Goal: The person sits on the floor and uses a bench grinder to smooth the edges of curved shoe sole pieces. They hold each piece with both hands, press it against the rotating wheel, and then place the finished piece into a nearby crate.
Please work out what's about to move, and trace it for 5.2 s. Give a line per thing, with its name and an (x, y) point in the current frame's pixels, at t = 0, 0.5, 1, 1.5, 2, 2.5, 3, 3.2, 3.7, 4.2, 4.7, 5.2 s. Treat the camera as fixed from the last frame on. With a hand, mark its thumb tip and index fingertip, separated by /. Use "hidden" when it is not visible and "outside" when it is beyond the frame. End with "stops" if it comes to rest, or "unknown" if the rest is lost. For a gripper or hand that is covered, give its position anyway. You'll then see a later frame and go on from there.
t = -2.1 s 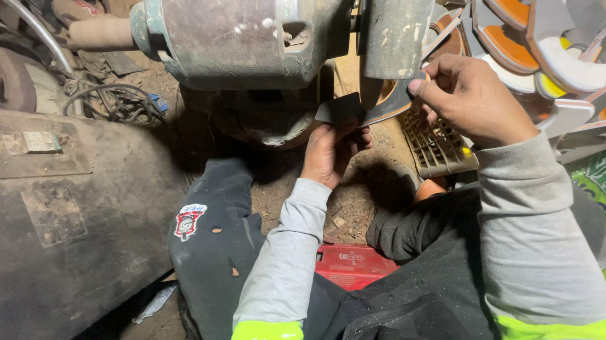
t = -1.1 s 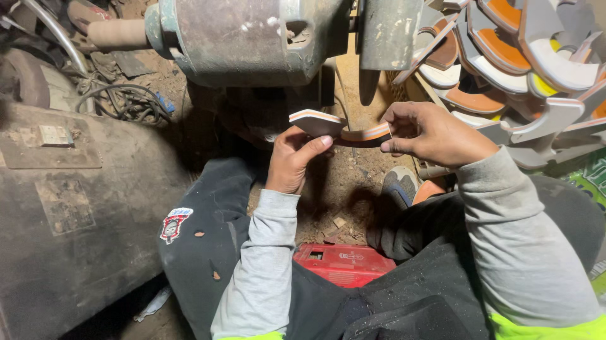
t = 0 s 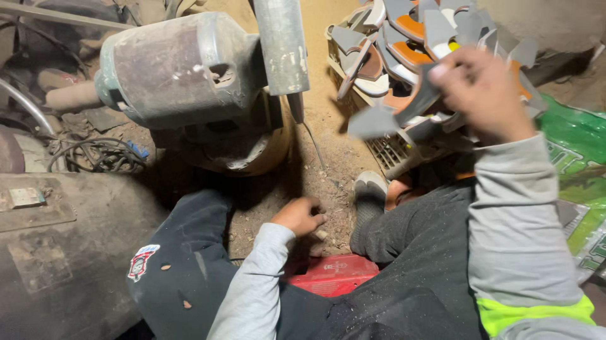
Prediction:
curved gray and orange layered sole piece: (415, 102) (509, 58) hidden hidden hidden hidden hidden hidden hidden hidden hidden hidden
curved brown and gray layered sole piece: hidden hidden hidden hidden hidden hidden hidden (255, 252) (310, 210) (347, 151) (355, 133) (356, 133)
curved orange and gray sole piece: hidden hidden hidden hidden hidden (262, 287) (270, 274) hidden hidden hidden hidden hidden
left hand: (325, 218)/(322, 210) (305, 212)/(302, 203) (255, 213)/(252, 209) (247, 277)/(235, 280) (258, 275)/(246, 279) (257, 274)/(244, 276) (250, 251)/(240, 250) (256, 245)/(248, 236) (319, 205)/(311, 183) (352, 162)/(346, 157) (383, 164)/(386, 161) (372, 156)/(381, 156)
right hand: (437, 74)/(440, 78) (515, 81)/(531, 86) (459, 107)/(474, 110) (343, 180)/(349, 167) (323, 198)/(332, 182) (324, 205)/(331, 186) (320, 201)/(319, 183) (323, 195)/(327, 179) (337, 183)/(336, 168) (354, 145)/(350, 140) (336, 110)/(340, 110) (329, 99)/(331, 99)

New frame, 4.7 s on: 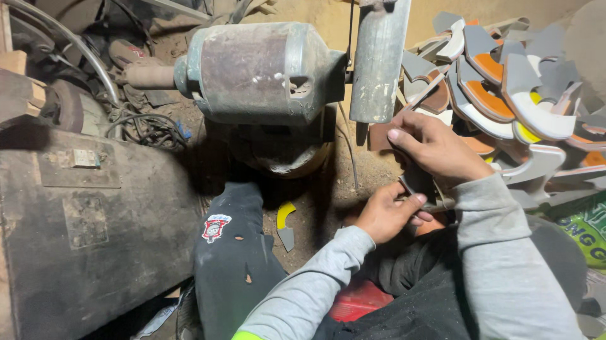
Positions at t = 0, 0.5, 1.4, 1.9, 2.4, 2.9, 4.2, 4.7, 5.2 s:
curved brown and gray layered sole piece: (402, 161) (404, 162) (398, 161) (402, 163) (389, 169) (401, 165) (386, 154) (392, 163) (386, 163)
left hand: (423, 198)/(426, 195) (415, 188)/(423, 190) (414, 198)/(417, 195) (415, 183)/(422, 186) (394, 202)/(392, 199) (413, 186)/(420, 186) (427, 193)/(427, 181) (414, 197)/(419, 183) (395, 184)/(406, 189)
right hand: (390, 135)/(392, 135) (385, 123)/(385, 123) (389, 136)/(392, 138) (380, 117)/(377, 109) (390, 143)/(385, 142) (378, 121)/(371, 111) (382, 158)/(378, 129) (376, 143)/(382, 131) (379, 130)/(381, 118)

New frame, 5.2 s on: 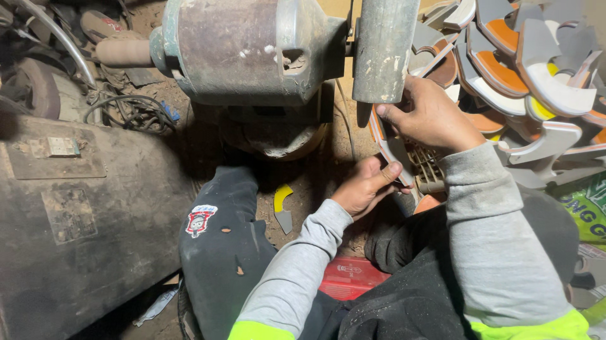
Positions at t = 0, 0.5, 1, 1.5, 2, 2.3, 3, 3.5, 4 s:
curved brown and gray layered sole piece: (387, 144) (383, 131) (381, 126) (379, 123) (383, 136) (392, 138) (403, 161) (393, 121) (388, 119)
left hand: (396, 166)/(407, 170) (381, 152)/(394, 158) (375, 140)/(392, 152) (373, 135)/(388, 146) (387, 159)/(395, 167) (419, 173)/(411, 169) (428, 192)/(432, 182) (435, 161)/(443, 148) (433, 160)/(440, 149)
right hand: (380, 108)/(382, 94) (382, 97)/(384, 87) (379, 92)/(383, 78) (376, 91)/(386, 83) (377, 106)/(384, 102) (387, 123)/(382, 105) (396, 151)/(407, 142) (390, 131)/(392, 101) (387, 126)/(400, 108)

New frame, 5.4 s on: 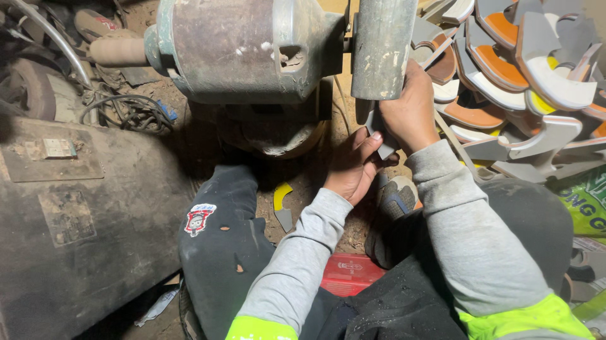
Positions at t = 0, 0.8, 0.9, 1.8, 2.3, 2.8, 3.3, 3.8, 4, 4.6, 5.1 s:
curved brown and gray layered sole piece: (379, 123) (385, 131) (388, 133) (383, 132) (379, 122) (377, 117) (384, 133) (388, 143) (389, 134) (380, 121) (381, 113)
left hand: (377, 136)/(381, 131) (391, 148)/(397, 136) (401, 152)/(407, 139) (392, 154)/(396, 150) (383, 137)/(388, 135) (381, 128)/(384, 129) (402, 155)/(412, 156) (394, 184)/(393, 176) (391, 178)/(392, 172) (392, 142)/(399, 145) (393, 130)/(404, 135)
right hand: (379, 80)/(382, 66) (375, 91)/(378, 78) (375, 98)/(378, 86) (375, 100)/(388, 104) (376, 81)/(387, 82) (374, 75)/(384, 75) (371, 101)/(383, 99) (395, 140)/(395, 142) (395, 129)/(391, 128) (376, 84)/(387, 79) (373, 72)/(383, 58)

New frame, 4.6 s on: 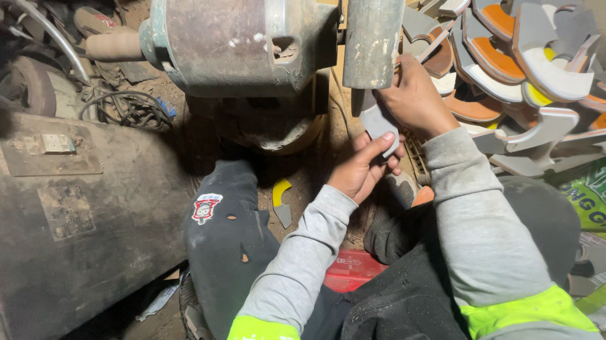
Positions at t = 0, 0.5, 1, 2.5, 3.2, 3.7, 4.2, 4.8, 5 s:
curved brown and gray layered sole piece: (377, 115) (378, 107) (399, 164) (384, 109) (383, 115) (384, 114) (367, 112) stops
left hand: (389, 136)/(396, 139) (390, 124)/(401, 129) (441, 187)/(439, 187) (444, 145)/(452, 130) (388, 135)/(394, 131) (381, 153)/(371, 128) (362, 137)/(357, 135) stops
right hand: (374, 79)/(385, 73) (370, 66)/(380, 52) (386, 138)/(379, 118) (380, 107)/(380, 96) (381, 71)/(381, 59) (393, 103)/(409, 91) (382, 99)/(401, 64) (377, 94)/(401, 57) (374, 96)/(398, 60)

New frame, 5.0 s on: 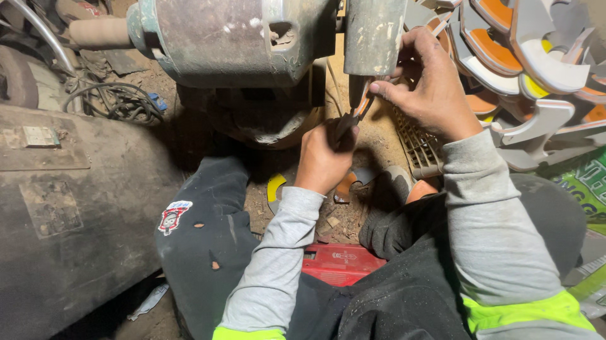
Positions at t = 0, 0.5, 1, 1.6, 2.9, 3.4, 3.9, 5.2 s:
curved brown and gray layered sole piece: (360, 107) (356, 116) (348, 129) (361, 109) (346, 130) (362, 110) (358, 112) (362, 109)
left hand: (356, 128)/(349, 129) (338, 142)/(337, 136) (324, 159)/(325, 149) (359, 131)/(353, 128) (316, 157)/(319, 149) (360, 133)/(353, 126) (351, 135)/(347, 127) (361, 133)/(357, 123)
right hand: (371, 88)/(396, 52) (364, 101)/(384, 71) (361, 118)/(376, 99) (372, 91)/(392, 48) (360, 127)/(376, 103) (376, 90)/(400, 51) (371, 91)/(394, 56) (376, 91)/(397, 47)

